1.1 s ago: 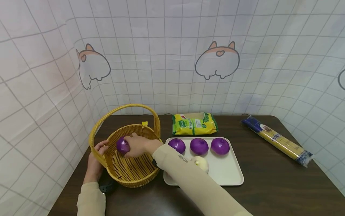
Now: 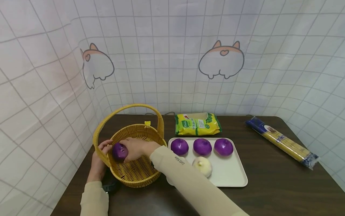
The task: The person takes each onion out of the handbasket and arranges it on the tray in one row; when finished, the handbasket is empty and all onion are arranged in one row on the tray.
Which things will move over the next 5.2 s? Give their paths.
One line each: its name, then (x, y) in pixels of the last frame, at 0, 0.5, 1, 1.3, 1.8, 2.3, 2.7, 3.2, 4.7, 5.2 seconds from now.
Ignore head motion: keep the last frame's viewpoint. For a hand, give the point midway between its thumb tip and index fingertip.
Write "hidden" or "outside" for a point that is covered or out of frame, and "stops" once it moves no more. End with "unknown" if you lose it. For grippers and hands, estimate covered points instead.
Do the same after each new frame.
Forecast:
purple and white onion: (120, 151) (121, 151) (121, 155) (121, 156) (122, 154) (128, 147) (133, 150) (143, 150) (181, 142) (197, 144)
right hand: (123, 150) (124, 150) (122, 153) (122, 153) (122, 150) (128, 145) (133, 147) (142, 146) (183, 140) (198, 142)

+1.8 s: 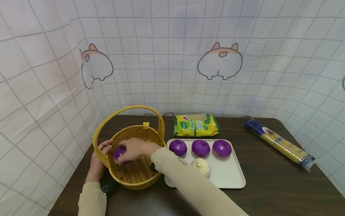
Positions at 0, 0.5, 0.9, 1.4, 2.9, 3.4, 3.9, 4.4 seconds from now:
purple and white onion: (121, 154) (126, 148) (131, 151) (141, 150) (179, 143) (196, 145) (210, 147) (219, 151)
right hand: (120, 151) (127, 146) (131, 148) (140, 147) (181, 141) (196, 143) (211, 145) (218, 148)

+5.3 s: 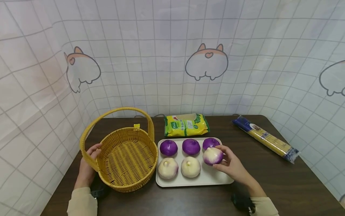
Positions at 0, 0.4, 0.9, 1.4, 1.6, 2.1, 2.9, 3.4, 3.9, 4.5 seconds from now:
purple and white onion: (213, 157) (217, 159) (217, 165) (216, 166) stops
right hand: (212, 154) (216, 157) (215, 162) (215, 164) (215, 165) (215, 165) (215, 162) (221, 153) (229, 148) (230, 147)

